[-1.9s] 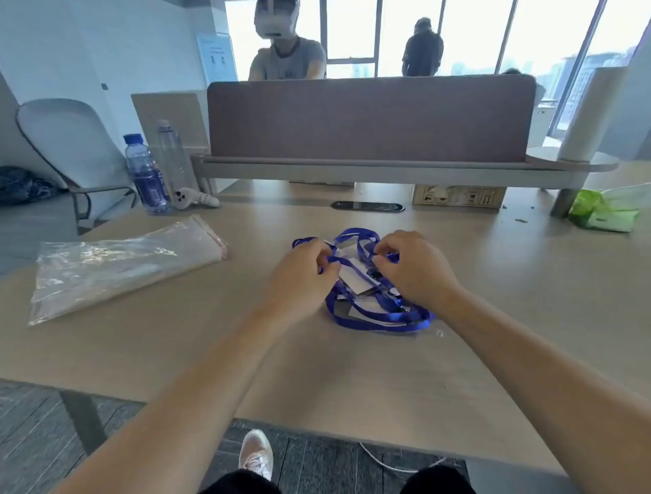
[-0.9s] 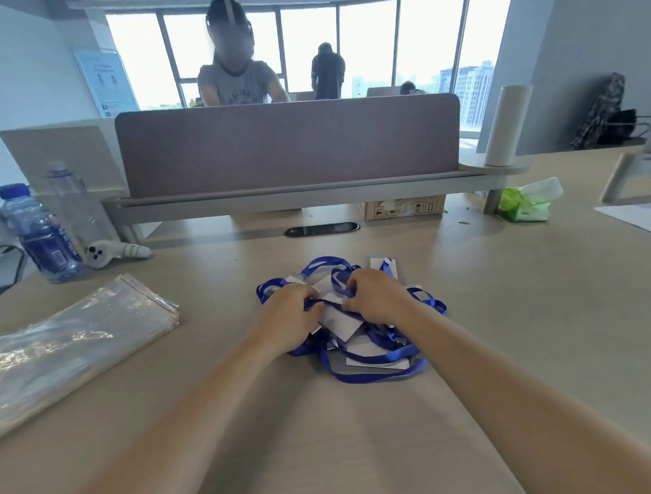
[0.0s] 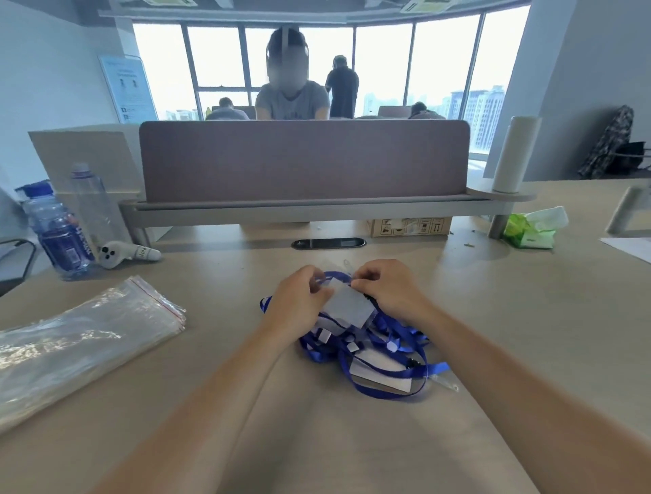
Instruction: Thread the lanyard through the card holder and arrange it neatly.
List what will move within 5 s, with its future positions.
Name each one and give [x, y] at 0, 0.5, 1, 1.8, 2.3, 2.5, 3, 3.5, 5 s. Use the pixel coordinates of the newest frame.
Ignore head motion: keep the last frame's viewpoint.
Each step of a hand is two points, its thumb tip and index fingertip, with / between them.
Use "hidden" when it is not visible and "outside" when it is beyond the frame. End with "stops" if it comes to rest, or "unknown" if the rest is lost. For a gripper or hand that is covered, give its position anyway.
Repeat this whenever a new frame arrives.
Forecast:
clear card holder with white card: [347, 305] [308, 282] [319, 274] [284, 257] [275, 218] [280, 238] [286, 290] [259, 256] [272, 314]
blue lanyard with black clip: [379, 331] [342, 306] [312, 300] [280, 295] [265, 259] [270, 260] [275, 278] [263, 252] [252, 305]
left hand: [330, 284]/[325, 276] [280, 268]/[287, 260] [289, 250]/[301, 253] [261, 239]/[262, 242] [247, 202]/[249, 208] [254, 210]/[259, 217] [275, 258]/[271, 265] [237, 231]/[238, 236] [257, 279]/[253, 290]
right hand: [352, 281]/[350, 285] [336, 251]/[331, 258] [311, 238]/[311, 241] [308, 243]/[307, 257] [283, 286]/[281, 292] [302, 267]/[294, 269] [307, 252]/[305, 249] [278, 272]/[273, 276] [289, 266]/[272, 277]

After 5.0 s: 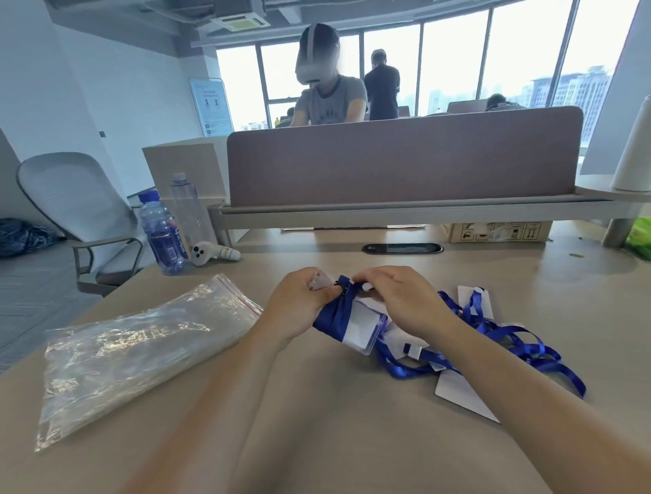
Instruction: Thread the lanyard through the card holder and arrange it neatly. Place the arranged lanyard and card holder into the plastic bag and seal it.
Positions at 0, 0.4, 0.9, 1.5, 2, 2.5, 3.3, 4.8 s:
clear card holder with white card: [352, 321] [322, 313] [280, 326] [263, 316] [293, 319] [314, 332] [333, 336] [332, 353]
blue lanyard with black clip: [337, 311] [308, 309] [263, 321] [252, 310] [282, 310] [302, 321] [320, 327] [314, 350]
clear zip plastic bag: hidden hidden hidden [133, 351] [152, 351] [168, 374] [189, 375] [229, 361]
left hand: [337, 283]/[333, 294] [309, 280]/[305, 288] [268, 289]/[257, 296] [211, 298]/[217, 313] [234, 328]/[237, 343] [260, 345]/[272, 350] [279, 351]/[289, 347] [266, 342]/[269, 345]
right hand: [372, 271]/[353, 282] [328, 283]/[322, 265] [279, 296]/[273, 291] [266, 289]/[263, 284] [296, 291]/[293, 285] [315, 300]/[314, 292] [334, 304]/[334, 296] [319, 322]/[314, 317]

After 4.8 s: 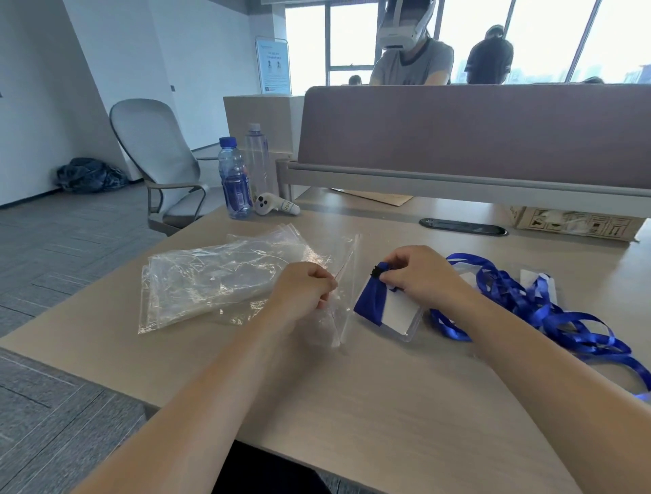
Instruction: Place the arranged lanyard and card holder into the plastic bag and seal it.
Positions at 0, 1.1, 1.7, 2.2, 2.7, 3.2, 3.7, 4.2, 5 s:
clear card holder with white card: [390, 305] [372, 292] [335, 300] [334, 322] [340, 315] [346, 289] [336, 300] [327, 300] [336, 302]
blue lanyard with black clip: [372, 298] [363, 277] [345, 288] [345, 313] [350, 310] [344, 288] [338, 300] stops
clear zip plastic bag: [295, 293] [318, 299] [328, 289] [334, 310] [340, 300] [353, 282] [341, 286] [329, 287] [336, 285]
left hand: [329, 284]/[331, 287] [351, 273]/[356, 277] [331, 249]/[332, 257] [345, 269]/[341, 274] [316, 294]/[319, 304] [343, 260]/[322, 254] [317, 268]/[313, 272] [303, 265]/[304, 271] [319, 261]/[313, 245]
right hand: [381, 274]/[376, 269] [371, 256]/[377, 260] [379, 245]/[382, 227] [369, 258]/[365, 258] [384, 255]/[389, 256] [416, 260]/[407, 248] [362, 269]/[356, 244] [336, 265]/[338, 266] [352, 264]/[350, 269]

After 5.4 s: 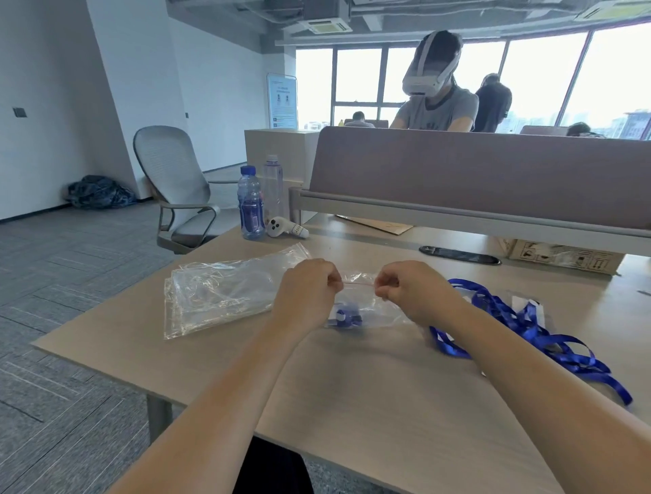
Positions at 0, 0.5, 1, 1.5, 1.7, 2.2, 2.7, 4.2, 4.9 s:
clear card holder with white card: [347, 317] [360, 318] [359, 319] [353, 309] [353, 308] [395, 291] outside outside outside
blue lanyard with black clip: [347, 317] [357, 320] [355, 319] [353, 308] [353, 306] [396, 286] outside outside outside
clear zip plastic bag: [358, 304] [373, 304] [377, 305] [357, 287] [362, 280] [415, 228] outside outside outside
left hand: [337, 278]/[338, 283] [363, 283]/[363, 286] [358, 284]/[357, 289] [316, 257]/[315, 260] [318, 238]/[320, 237] [367, 137]/[366, 140] [620, 128]/[635, 134] outside [557, 273]/[560, 282]
right hand: [376, 288]/[373, 289] [383, 286]/[380, 284] [400, 284]/[400, 285] [411, 255]/[415, 260] [416, 236]/[418, 241] [496, 149]/[499, 155] outside outside [584, 293]/[581, 292]

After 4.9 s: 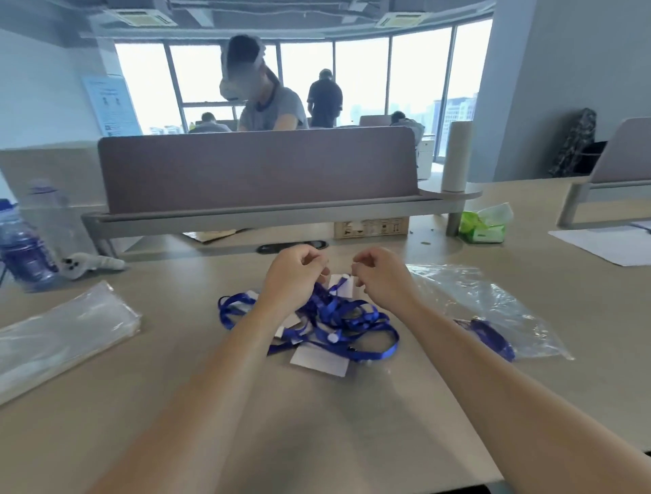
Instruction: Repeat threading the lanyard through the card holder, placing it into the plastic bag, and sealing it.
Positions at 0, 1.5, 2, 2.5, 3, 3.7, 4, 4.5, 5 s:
clear card holder with white card: hidden [266, 307] [258, 276] [253, 285] [239, 275] [234, 268] [235, 272] [250, 277] [251, 286]
blue lanyard with white clip: [341, 321] [341, 321] [341, 321] [341, 321] [297, 336] [264, 270] [235, 284] [242, 288] [248, 297]
left hand: [323, 253]/[329, 260] [240, 276]/[248, 281] [225, 270]/[233, 270] [244, 276]/[243, 275] [221, 268]/[220, 279] [214, 265]/[220, 265] [220, 264]/[229, 265] [230, 271]/[242, 268] [245, 267]/[245, 269]
right hand: [353, 264]/[351, 264] [263, 311]/[276, 302] [280, 266]/[276, 266] [269, 278]/[269, 267] [278, 334]/[288, 331] [255, 234]/[257, 239] [233, 245]/[238, 249] [237, 247]/[245, 250] [239, 258]/[250, 258]

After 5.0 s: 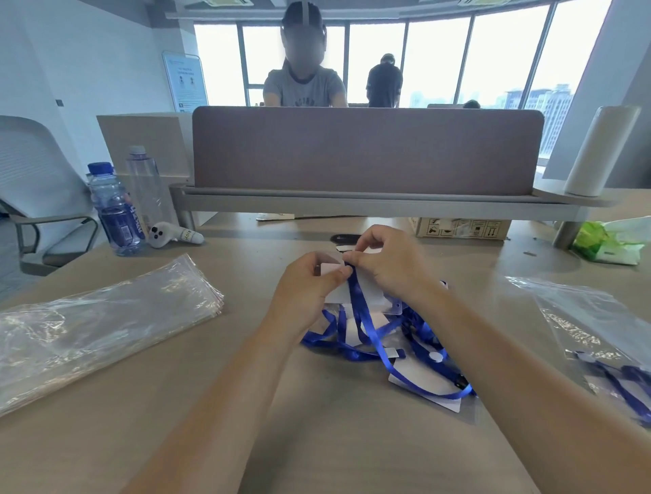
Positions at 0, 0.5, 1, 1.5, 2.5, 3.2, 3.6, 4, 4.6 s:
clear card holder with white card: [352, 284] [335, 267] [315, 245] [342, 303] [309, 252] [343, 299] [338, 300] [333, 294] [305, 281]
blue lanyard with white clip: [358, 300] [335, 291] [323, 271] [349, 287] [313, 260] [344, 292] [340, 297] [333, 293] [298, 281]
left hand: [348, 262]/[345, 264] [319, 249]/[317, 252] [304, 236]/[303, 235] [338, 282]/[338, 278] [297, 244]/[295, 242] [339, 277]/[336, 276] [336, 281]/[333, 279] [332, 272]/[330, 272] [302, 256]/[289, 256]
right hand: [341, 250]/[354, 252] [347, 252]/[372, 253] [340, 305]/[334, 306] [377, 258]/[369, 255] [348, 306]/[338, 317] [363, 285]/[361, 283] [363, 273]/[358, 268] [340, 272]/[345, 267] [309, 256]/[305, 252]

